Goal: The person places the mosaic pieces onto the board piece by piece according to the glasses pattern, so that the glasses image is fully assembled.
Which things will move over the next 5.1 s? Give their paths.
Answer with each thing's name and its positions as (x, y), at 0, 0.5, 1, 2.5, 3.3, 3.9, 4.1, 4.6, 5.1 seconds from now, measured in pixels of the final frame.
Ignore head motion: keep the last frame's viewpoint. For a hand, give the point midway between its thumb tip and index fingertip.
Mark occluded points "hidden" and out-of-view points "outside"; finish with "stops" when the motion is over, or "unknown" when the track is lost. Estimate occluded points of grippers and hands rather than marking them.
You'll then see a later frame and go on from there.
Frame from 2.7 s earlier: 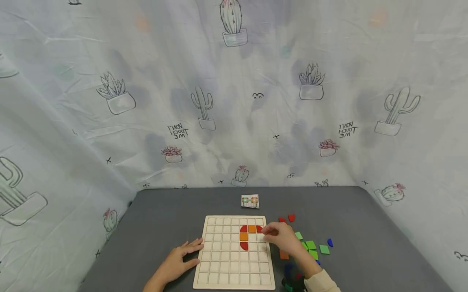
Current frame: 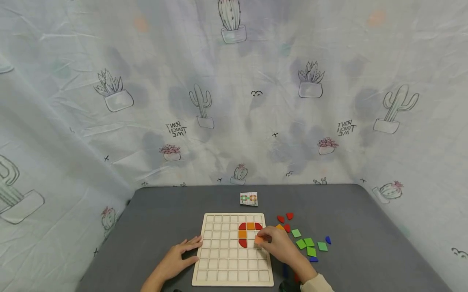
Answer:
red quarter-circle tile: (306, 265) (306, 265) (306, 265) (305, 264) (303, 262) (303, 258) (303, 257) (284, 251) (264, 244)
right hand: (255, 243) (247, 245) (248, 245) (300, 270) (301, 270) (302, 261) (301, 257) (283, 249) (263, 243)

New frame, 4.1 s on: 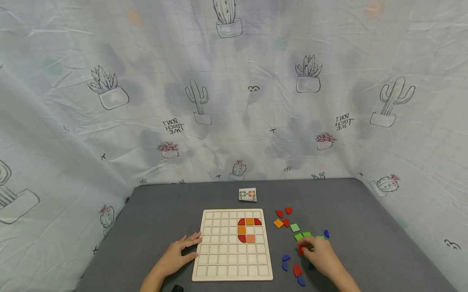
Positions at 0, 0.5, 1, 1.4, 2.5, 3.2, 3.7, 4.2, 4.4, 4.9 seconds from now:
red quarter-circle tile: (301, 251) (282, 245) (262, 239) stops
orange square tile: (278, 223) (278, 223) (278, 223) (278, 223) (278, 223) (278, 223) (278, 224) (276, 223) (276, 223) (269, 220)
right hand: (299, 251) (281, 244) (261, 237) (259, 236) (262, 234) (283, 226) (278, 225) (275, 225) (274, 224) (266, 223)

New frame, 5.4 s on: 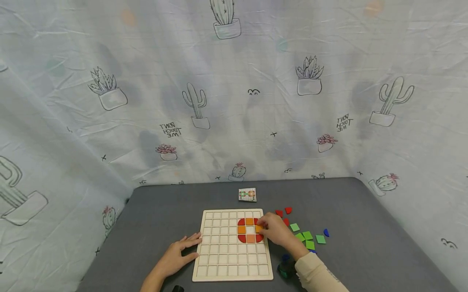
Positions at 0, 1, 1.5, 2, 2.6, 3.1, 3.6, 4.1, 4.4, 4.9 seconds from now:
blue semicircle tile: (285, 257) (285, 257) (285, 257) (285, 257) (284, 256) (283, 253) (279, 248) (262, 252) stops
right hand: (255, 231) (256, 230) (271, 233) (281, 260) (281, 261) (283, 259) (275, 248) (258, 250) (255, 250) (254, 249)

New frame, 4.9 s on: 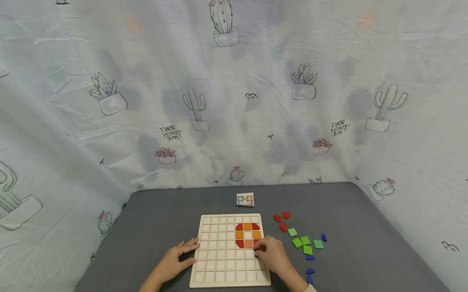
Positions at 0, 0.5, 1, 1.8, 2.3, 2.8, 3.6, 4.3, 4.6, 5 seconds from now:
blue semicircle tile: (310, 271) (310, 271) (310, 271) (307, 270) (305, 266) (283, 261) (259, 264) stops
right hand: (252, 254) (272, 252) (293, 258) (303, 273) (303, 271) (280, 262) (255, 262) (255, 260) (273, 255) (297, 268)

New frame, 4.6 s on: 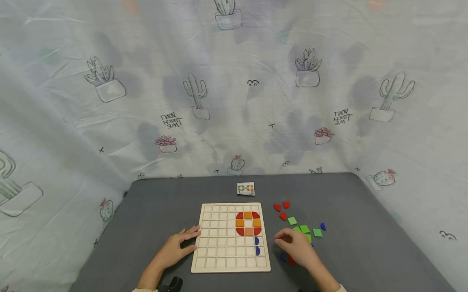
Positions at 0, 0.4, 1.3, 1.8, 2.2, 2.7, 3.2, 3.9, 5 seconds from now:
blue semicircle tile: (309, 267) (309, 267) (307, 266) (300, 264) (294, 262) (266, 262) (252, 262) stops
right hand: (273, 243) (297, 256) (304, 268) (308, 270) (292, 265) (263, 261) (250, 264) (250, 262) (316, 233)

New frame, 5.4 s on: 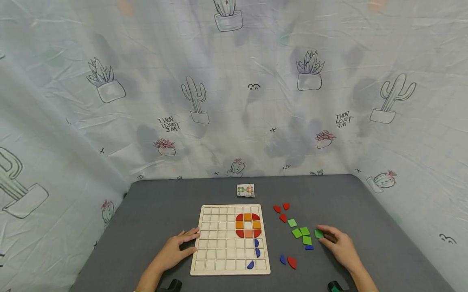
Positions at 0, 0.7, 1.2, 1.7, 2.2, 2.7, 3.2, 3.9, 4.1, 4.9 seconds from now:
mint green square tile: (319, 234) (318, 235) (280, 228) (243, 223) (230, 223) stops
right hand: (316, 234) (313, 236) (276, 230) (237, 224) (225, 226) (226, 228) (250, 214) (305, 227) (306, 230) (303, 231)

